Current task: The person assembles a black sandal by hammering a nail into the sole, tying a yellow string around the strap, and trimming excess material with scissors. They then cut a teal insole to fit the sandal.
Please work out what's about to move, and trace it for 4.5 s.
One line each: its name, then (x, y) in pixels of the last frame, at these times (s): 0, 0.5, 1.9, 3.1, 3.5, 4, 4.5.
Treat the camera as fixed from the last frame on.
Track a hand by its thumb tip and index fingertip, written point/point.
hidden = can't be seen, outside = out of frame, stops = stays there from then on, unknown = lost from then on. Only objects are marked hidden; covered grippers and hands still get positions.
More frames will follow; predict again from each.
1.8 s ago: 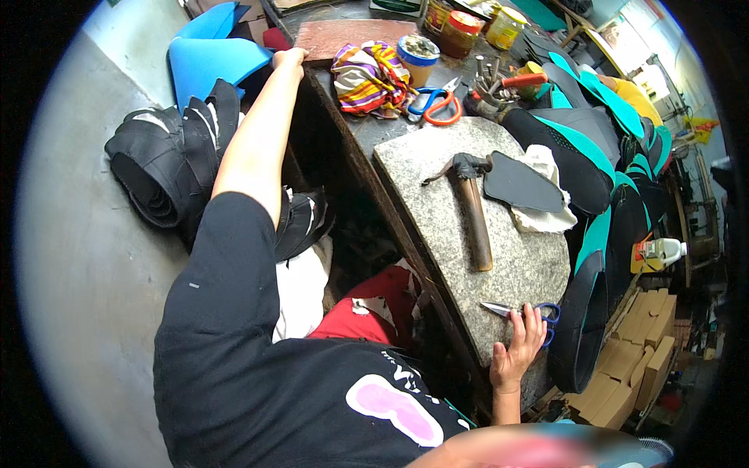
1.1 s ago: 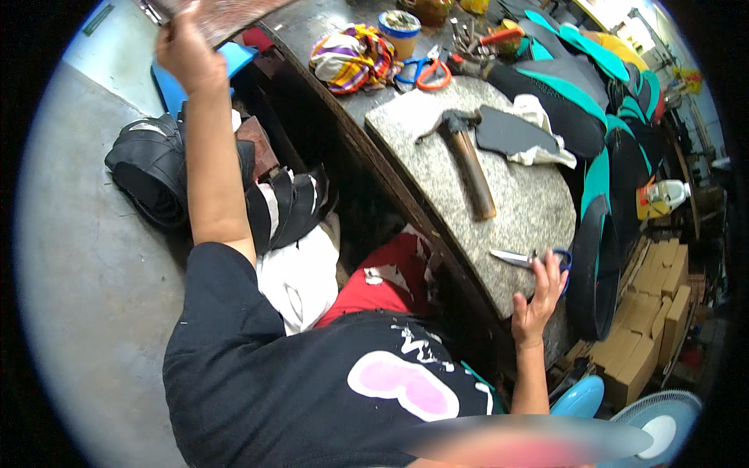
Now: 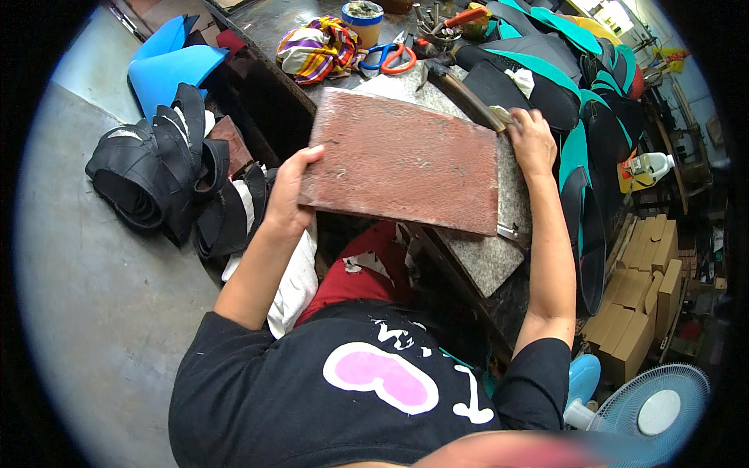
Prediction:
reddish-brown cutting board: (404, 161) (458, 158) stops
flat black rounded shoe piece: (494, 88) (542, 152) (536, 154) stops
white fabric piece: (518, 84) (555, 171) hidden (538, 132) stops
thin metal hole punch: hidden hidden hidden (457, 41) (473, 41) (538, 151) (495, 241)
left hand: (314, 148)/(328, 149) (404, 159)/(364, 158) (452, 24)/(448, 18) (454, 25)/(449, 20) (453, 24)/(449, 20) (528, 107)/(530, 98) (478, 254)/(488, 244)
right hand: (512, 125)/(513, 114) (585, 181)/(577, 176) (459, 45)/(451, 36) (460, 40)/(461, 43) (490, 28)/(490, 40) (568, 139)/(556, 154) (535, 268)/(552, 250)

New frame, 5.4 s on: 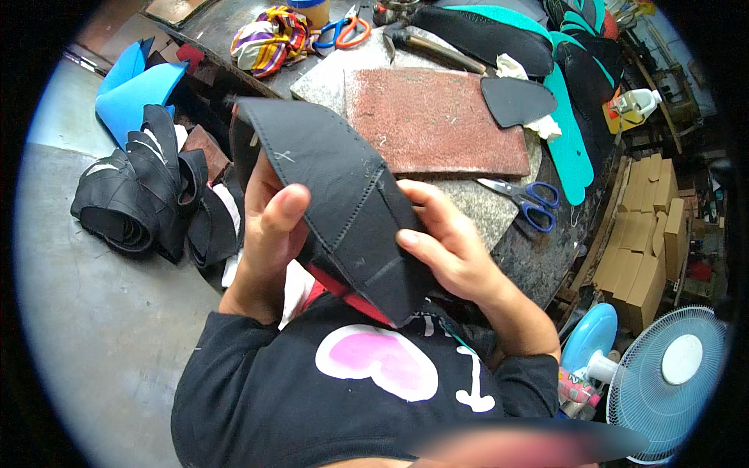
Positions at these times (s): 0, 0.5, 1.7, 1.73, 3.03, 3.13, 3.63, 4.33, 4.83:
wooden-handled hammer: (435, 50) (435, 50) (482, 77) (483, 89) (450, 175) (452, 175) (565, 85) (444, 163) (444, 164)
thin metal hole punch: (334, 141) (244, 120) (336, 92) (340, 92) (362, 97) (368, 99) (404, 102) (362, 95) (363, 94)
black sandal upper: (339, 205) (304, 157) (377, 158) (377, 159) (374, 174) (375, 174) (380, 182) (377, 172) (377, 172)
left hand: (282, 198)/(310, 126) (309, 158)/(290, 111) (367, 125)/(349, 99) (369, 127)/(349, 99) (377, 110)/(375, 103) (379, 110)/(376, 102) (397, 118)/(394, 105) (373, 104)/(375, 99) (375, 105)/(376, 99)
right hand: (394, 236)/(382, 189) (477, 114)/(476, 81) (493, 89)/(487, 79) (492, 106)/(487, 91) (453, 194)/(466, 170) (455, 194)/(466, 169) (524, 148)/(518, 110) (449, 181)/(457, 150) (449, 180)/(457, 149)

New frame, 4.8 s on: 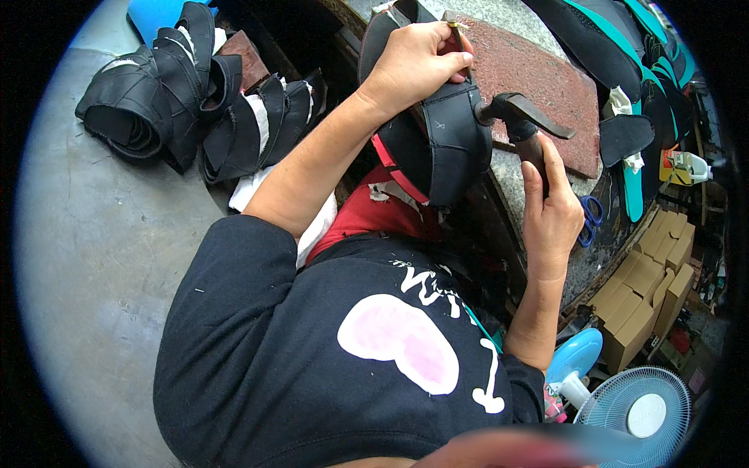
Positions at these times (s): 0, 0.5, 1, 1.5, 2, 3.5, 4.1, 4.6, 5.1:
wooden-handled hammer: (529, 146) (528, 147) (527, 145) (531, 142) (598, 130) (551, 132) (565, 158) (565, 158) (594, 138)
thin metal hole punch: (458, 41) (433, 27) (457, 44) (476, 48) (500, 67) (273, 16) (302, 34) (447, 23) (479, 40)
black sandal upper: (447, 126) (449, 121) (451, 124) (452, 128) (449, 140) (363, 87) (450, 162) (481, 133) (482, 125)
left hand: (468, 57)/(468, 52) (449, 35)/(452, 33) (467, 62)/(467, 56) (479, 67)/(475, 53) (490, 82)/(495, 69) (350, 50)/(308, 36) (352, 37)/(326, 42) (465, 60)/(448, 51) (470, 66)/(465, 44)
right hand: (526, 163)/(542, 136) (526, 164)/(543, 136) (526, 166)/(542, 139) (533, 167)/(548, 139) (605, 145)/(622, 112) (554, 147)/(563, 119) (533, 166)/(513, 125) (510, 156)/(533, 129) (589, 151)/(602, 140)

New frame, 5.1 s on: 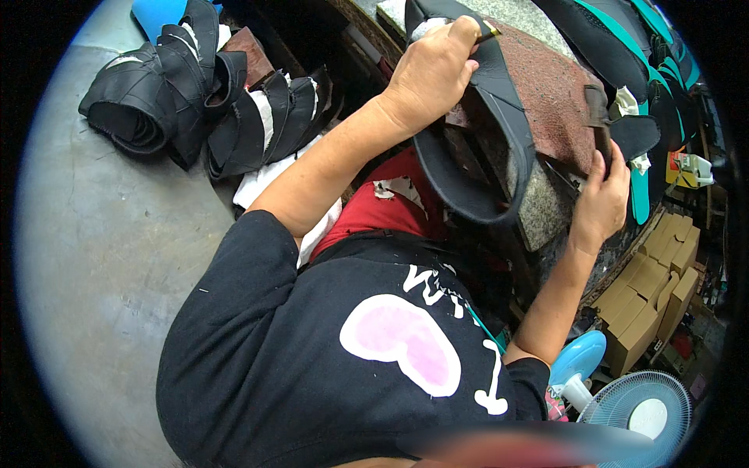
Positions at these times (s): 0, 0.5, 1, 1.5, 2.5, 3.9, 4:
wooden-handled hammer: (602, 138) (527, 149) (529, 151) (529, 150) (662, 155) (577, 127) (577, 126)
thin metal hole punch: (486, 36) (442, 15) (450, 52) (448, 48) (493, 70) (387, 51) (386, 50)
black sandal upper: (489, 123) (473, 120) (471, 121) (473, 124) (478, 116) (456, 116) (459, 115)
left hand: (477, 63)/(472, 40) (453, 38)/(442, 42) (461, 64)/(463, 59) (459, 60)/(460, 60) (489, 89)/(486, 73) (411, 84)/(391, 72) (412, 81)/(394, 68)
right hand: (596, 151)/(610, 140) (533, 173)/(546, 149) (536, 177)/(548, 154) (536, 175)/(548, 154) (662, 211)/(650, 166) (572, 149)/(584, 122) (575, 147)/(586, 119)

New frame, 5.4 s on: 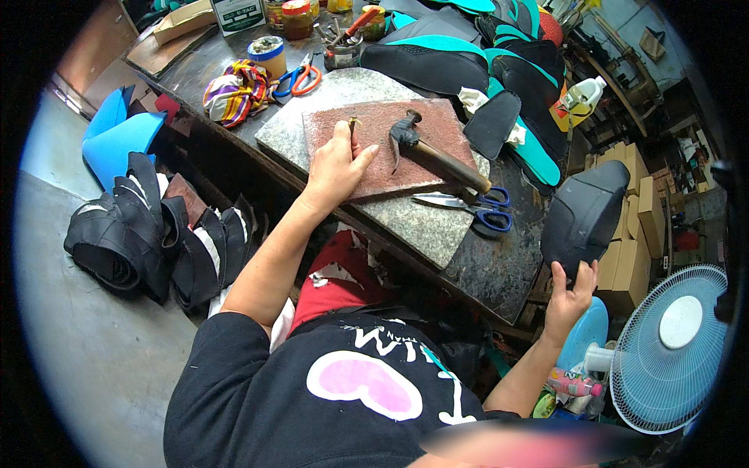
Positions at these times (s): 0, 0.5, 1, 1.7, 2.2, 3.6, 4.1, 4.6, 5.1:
flat black rounded shoe piece: (491, 124) (491, 124) (555, 118) hidden hidden (332, 142) (372, 167) hidden hidden
white fabric piece: (473, 103) (473, 103) (503, 105) (539, 212) (378, 116) (356, 101) (357, 103) (338, 112) (320, 121)
thin metal hole punch: (352, 130) (355, 129) (353, 126) (365, 124) (324, 122) hidden hidden hidden hidden
black sandal upper: (583, 216) (536, 210) (536, 210) (530, 202) (425, 67) (315, 81) (340, 140) (368, 134) (338, 132)
left hand: (375, 148)/(351, 139) (376, 149)/(354, 137) (373, 148)/(352, 137) (381, 148)/(359, 132) (345, 140)/(326, 133) (299, 120)/(323, 103) (315, 117)/(325, 107) (342, 110)/(322, 99) (281, 110)/(295, 103)
right hand: (553, 265)/(570, 264) (524, 162)/(532, 144) (546, 119)/(551, 115) (525, 245)/(545, 228) (452, 158)/(467, 127) (372, 183)/(338, 155) (378, 151)/(369, 133) (369, 156)/(374, 123) (360, 198)/(375, 148)

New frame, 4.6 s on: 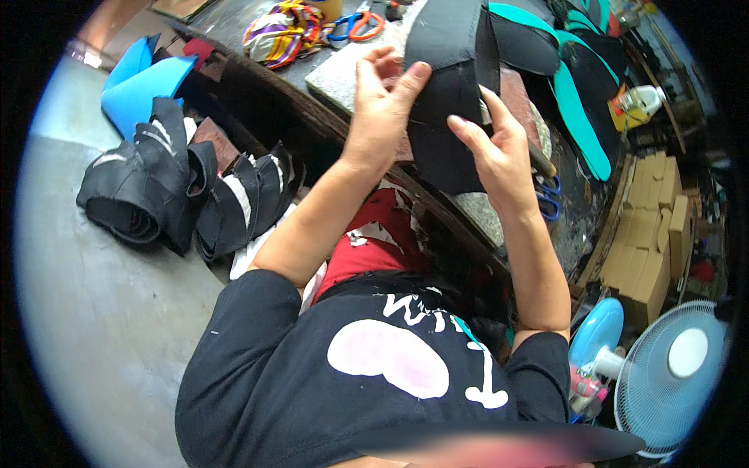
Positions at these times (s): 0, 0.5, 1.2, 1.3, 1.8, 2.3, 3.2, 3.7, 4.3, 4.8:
white fabric piece: (416, 64) (394, 71) (433, 13) (437, 17) (424, 40) (423, 39) (429, 44) (433, 48) (493, 59) (517, 118)
black sandal upper: (451, 94) (409, 85) (408, 65) (408, 60) (403, 57) (400, 56) (396, 49) (406, 65) (454, 115) (488, 178)
yellow string: hidden hidden hidden hidden hidden hidden hidden (506, 304) (610, 237) (558, 149)
left hand: (423, 62)/(393, 48) (342, 53)/(359, 48) (364, 26)/(368, 39) (387, 29)/(387, 40) (380, 30)/(382, 37) (386, 32)/(390, 40) (381, 35)/(389, 43) (388, 42)/(399, 50) (426, 63)/(457, 68) (458, 122)/(511, 136)
right hand: (449, 118)/(454, 84) (434, 162)/(464, 111) (504, 276)/(536, 253) (504, 296)/(526, 274) (533, 328)/(534, 326) (503, 299)/(506, 295) (452, 318)/(456, 315) (525, 291)/(532, 285) (621, 239)/(631, 223) (536, 223)/(523, 199)

